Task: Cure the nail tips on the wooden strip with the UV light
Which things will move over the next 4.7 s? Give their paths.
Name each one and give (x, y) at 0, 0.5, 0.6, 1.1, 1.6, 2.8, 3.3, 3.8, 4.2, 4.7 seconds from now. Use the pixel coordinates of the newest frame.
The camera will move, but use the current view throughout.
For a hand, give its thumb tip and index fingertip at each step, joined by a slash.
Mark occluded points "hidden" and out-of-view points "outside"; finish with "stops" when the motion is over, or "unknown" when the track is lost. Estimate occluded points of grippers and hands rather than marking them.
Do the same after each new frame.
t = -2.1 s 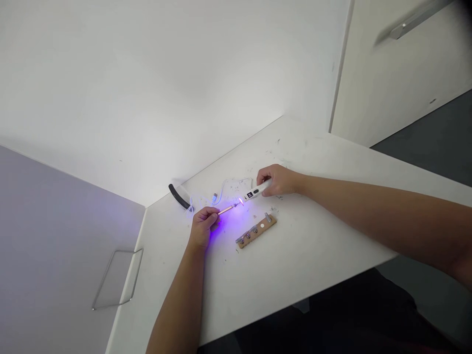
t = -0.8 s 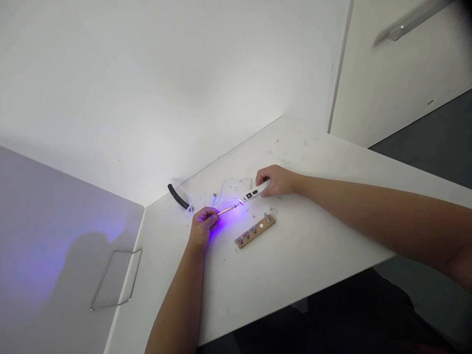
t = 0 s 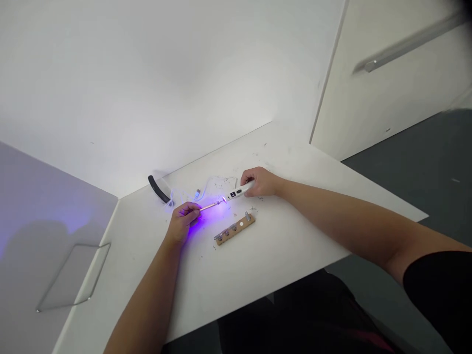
white UV light pen: (239, 191) (227, 197) (226, 198) (224, 201) (224, 200) (168, 257) stops
thin red stick: (209, 206) (208, 206) (208, 206) (206, 205) (206, 205) (199, 204) stops
nail tip on small metal stand: (221, 202) (220, 201) (219, 200) (217, 199) (217, 199) (206, 197) stops
right hand: (248, 195)/(244, 187) (246, 194)/(243, 188) (245, 195)/(243, 188) (245, 194)/(243, 188) (244, 190)/(243, 184) (210, 200)/(205, 193) (207, 201)/(205, 191) (207, 201)/(202, 189) (208, 202)/(200, 189) (207, 201)/(199, 186)

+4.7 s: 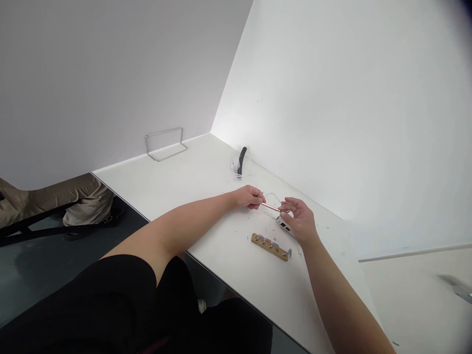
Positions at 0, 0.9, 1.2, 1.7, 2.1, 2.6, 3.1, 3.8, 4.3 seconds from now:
nail tip on small metal stand: (284, 211) (278, 248) stops
right hand: (281, 213)/(286, 200) (282, 248)/(273, 228) (283, 249)/(273, 229) (281, 248)/(271, 230) (281, 249)/(270, 231) (290, 254)/(281, 226) (290, 260)/(295, 231) (284, 252)/(291, 234) (285, 249)/(292, 234)

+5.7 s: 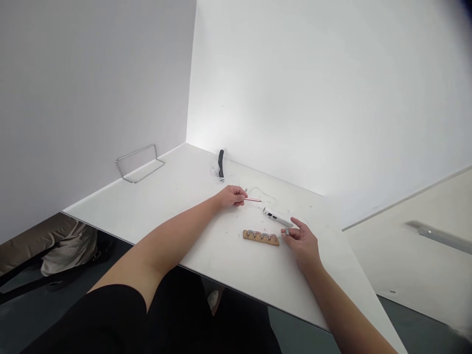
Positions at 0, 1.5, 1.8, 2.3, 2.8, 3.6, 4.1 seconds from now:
nail tip on small metal stand: (286, 232) (266, 195) (265, 194) (266, 197) (266, 201) (265, 205) (267, 205)
right hand: (283, 231)/(291, 219) (264, 196)/(269, 189) (267, 197)/(275, 188) (276, 219)/(277, 212) (276, 218)/(276, 214) (285, 221)/(280, 214) (287, 220)/(285, 212)

